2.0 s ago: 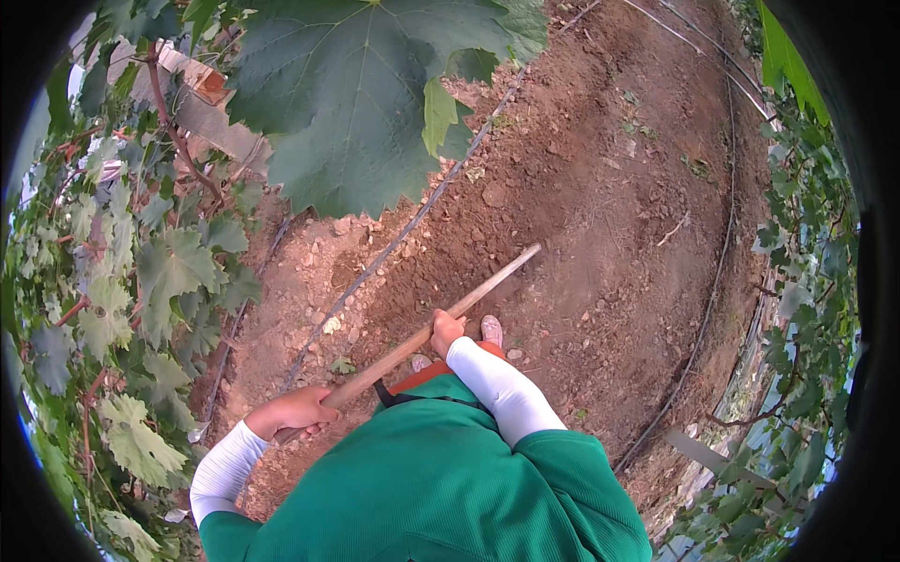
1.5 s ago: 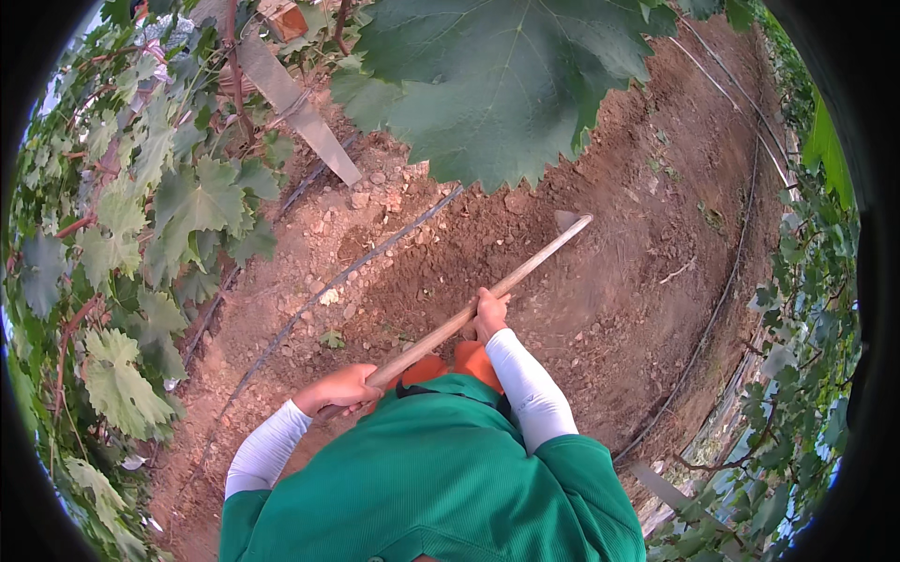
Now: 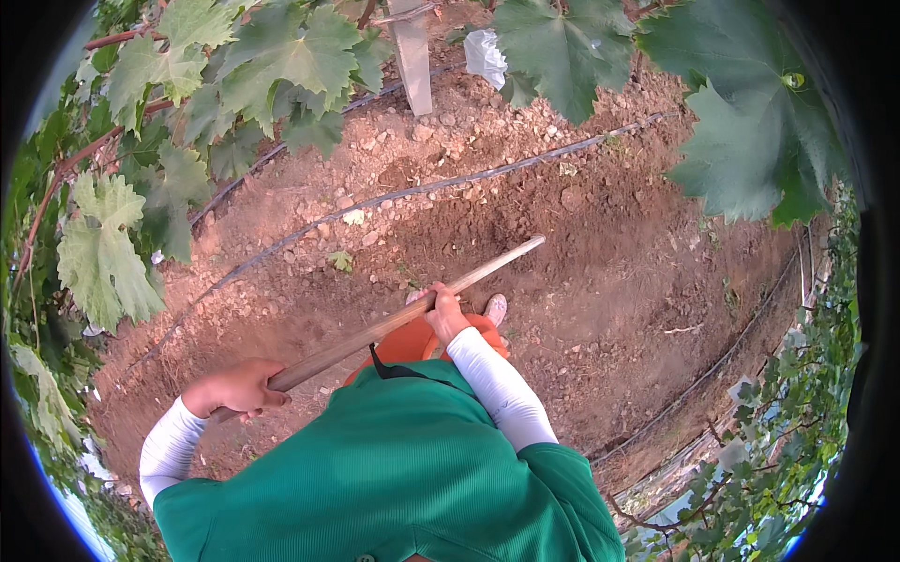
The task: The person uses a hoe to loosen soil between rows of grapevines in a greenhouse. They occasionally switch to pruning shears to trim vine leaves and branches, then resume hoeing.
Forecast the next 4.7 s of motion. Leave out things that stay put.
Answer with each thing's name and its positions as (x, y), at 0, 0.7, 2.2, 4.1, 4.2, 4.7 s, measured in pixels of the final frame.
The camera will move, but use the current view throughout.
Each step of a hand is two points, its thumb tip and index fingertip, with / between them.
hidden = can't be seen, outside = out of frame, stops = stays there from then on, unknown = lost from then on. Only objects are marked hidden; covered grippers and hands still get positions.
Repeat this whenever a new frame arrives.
wooden-handled hoe: (401, 318) (430, 314) (545, 249) (668, 223) (677, 217) (700, 210)
left hand: (290, 403)/(285, 397) (330, 359)/(324, 354) (454, 377)/(447, 372) (670, 253)/(669, 249) (690, 242)/(690, 238) (735, 228)/(736, 225)
right hand: (432, 285)/(434, 285) (477, 288)/(480, 290) (529, 225)/(548, 234) (628, 200)/(638, 214) (636, 194)/(643, 210) (669, 189)/(663, 199)

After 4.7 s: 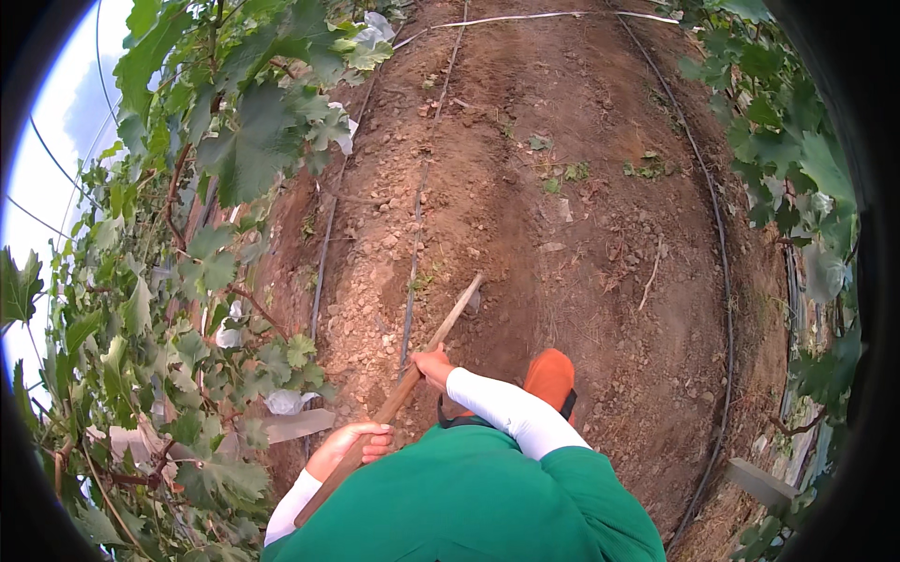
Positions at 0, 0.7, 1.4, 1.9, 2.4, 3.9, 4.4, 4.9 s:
wooden-handled hoe: (418, 370) (468, 206) (483, 157) (502, 180) (514, 110) (487, 151) (505, 136) (496, 158)
left hand: (387, 426)/(378, 433) (467, 234)/(469, 241) (472, 153)/(467, 155) (466, 171)/(471, 181) (507, 131)/(498, 148) (469, 160)/(457, 166) (490, 155)/(483, 162) (474, 171)/(467, 173)
right hand: (411, 357)/(431, 348) (458, 209)/(482, 204) (484, 162)/(505, 164) (514, 181)/(533, 189) (516, 106)/(530, 101) (494, 162)/(511, 153) (508, 137)/(525, 127) (502, 166)/(520, 158)

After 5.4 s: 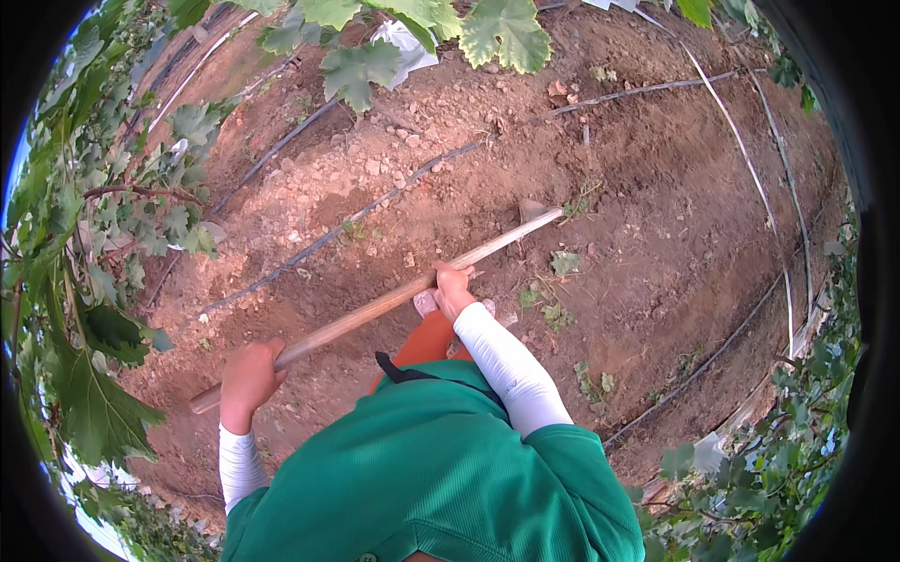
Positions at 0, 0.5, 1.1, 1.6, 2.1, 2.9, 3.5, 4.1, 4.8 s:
wooden-handled hoe: (404, 294) (431, 316) (392, 301) (440, 316) (352, 326) (410, 318) (397, 314) (354, 335) (389, 314)
left hand: (282, 373)/(274, 359) (337, 370)/(333, 354) (277, 391)/(273, 377) (346, 390)/(342, 380) (255, 440)/(247, 428) (324, 397)/(321, 383) (297, 412)/(294, 402) (255, 407)/(252, 395) (293, 391)/(293, 379)
right hand: (437, 259)/(469, 266) (467, 291)/(493, 294) (420, 268)/(453, 267) (465, 292)/(502, 288) (371, 299)/(407, 289) (436, 286)/(470, 285) (415, 286)/(451, 277) (380, 310)/(402, 311) (418, 282)/(452, 282)

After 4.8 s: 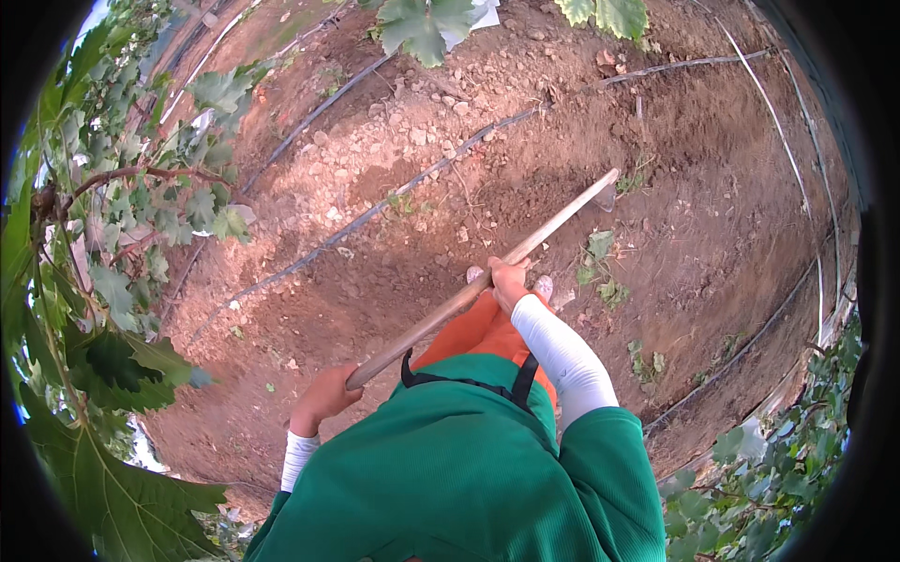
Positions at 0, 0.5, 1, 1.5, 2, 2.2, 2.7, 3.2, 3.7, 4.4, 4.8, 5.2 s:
wooden-handled hoe: (464, 296) (392, 313) (437, 289) (581, 261) (635, 230) (739, 211) (778, 137) (798, 183) (778, 199) (795, 180) (821, 156) (817, 128)
red-handled pruning shears: hidden hidden hidden hidden (640, 246) (661, 245) (779, 189) hidden hidden hidden hidden hidden
left hand: (359, 391)/(358, 377) (280, 423)/(271, 411) (312, 427)/(305, 411) (482, 351)/(465, 337) (646, 247)/(652, 220) (686, 183)/(693, 155) (768, 89)/(753, 60) (776, 108)/(762, 83) (754, 120)/(740, 107) (766, 92)/(753, 81) unknown
right hand: (488, 260)/(522, 259) (402, 284)/(417, 287) (433, 268)/(459, 271) (590, 228)/(607, 242) (644, 225)/(646, 242) (663, 241)/(668, 238) (772, 200)/(768, 187) unknown

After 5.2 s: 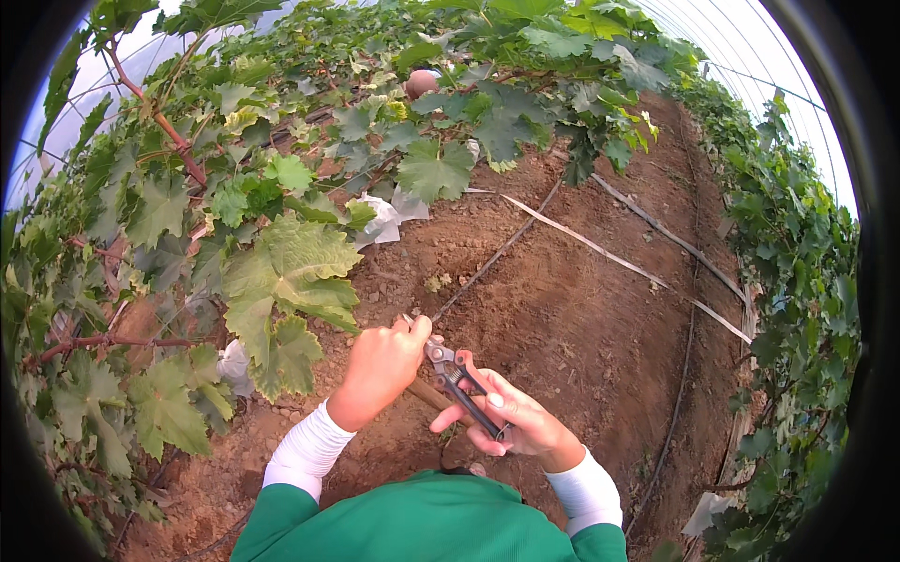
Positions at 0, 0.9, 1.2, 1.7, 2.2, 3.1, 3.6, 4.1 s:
wooden-handled hoe: (433, 399) (453, 419) (456, 413) (454, 412) (443, 415) (445, 417) (441, 422) (432, 427)
red-handled pruning shears: (451, 372) (525, 414) (541, 547) (532, 551) outside outside (559, 556) (549, 552)
left hand: (418, 343)/(414, 334) (391, 345)/(371, 337) (380, 337)/(363, 326) (382, 333)/(366, 319) (368, 348)/(352, 331) (370, 359)/(354, 344) (377, 366)/(358, 353) (368, 376)/(349, 363)
right hand: (499, 385)/(456, 374) (516, 430)/(523, 423) (541, 536)/(527, 535) (528, 529)/(525, 525) (544, 544)/(538, 540) (538, 547)/(535, 531) (535, 546)/(531, 530) (541, 553)/(537, 547)

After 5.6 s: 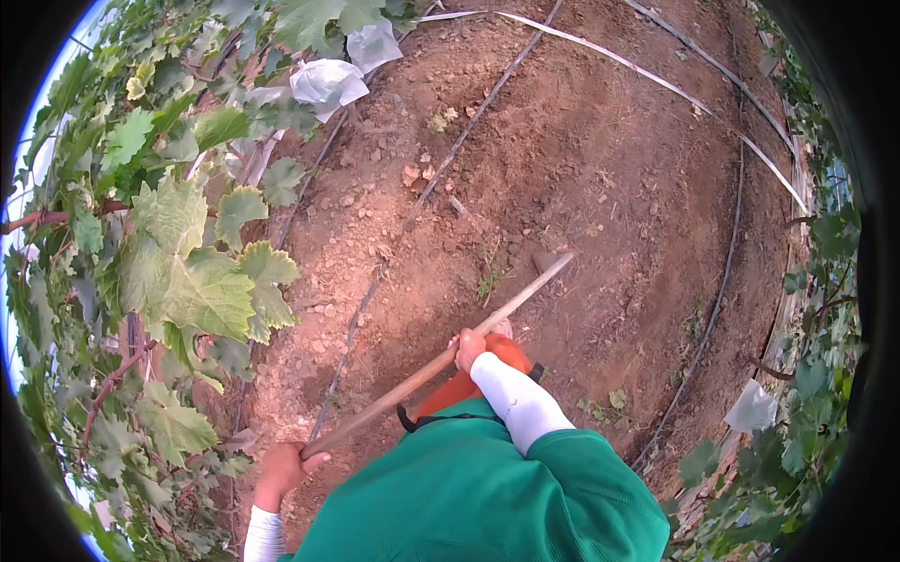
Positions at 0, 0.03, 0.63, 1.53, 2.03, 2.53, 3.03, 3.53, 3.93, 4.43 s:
wooden-handled hoe: (433, 368) (441, 362) (481, 299) (479, 280) (429, 342) (406, 346) (434, 352) (351, 382) (455, 325) (409, 377)
left hand: (320, 446)/(303, 451) (331, 455)/(314, 458) (410, 405)/(397, 400) (417, 387)/(409, 378) (324, 439)/(327, 432) (317, 461)/(313, 454) (357, 448)/(358, 442) (263, 506)/(260, 498) (376, 435)/(372, 429) (319, 465)/(322, 460)
right hand: (465, 328)/(463, 329) (468, 324)/(465, 327) (499, 261)/(494, 269) (497, 237)/(495, 244) (445, 317)/(443, 319) (422, 317)/(420, 321) (456, 318)/(456, 319) (369, 354)/(369, 357) (480, 282)/(478, 287) (433, 342)/(432, 342)

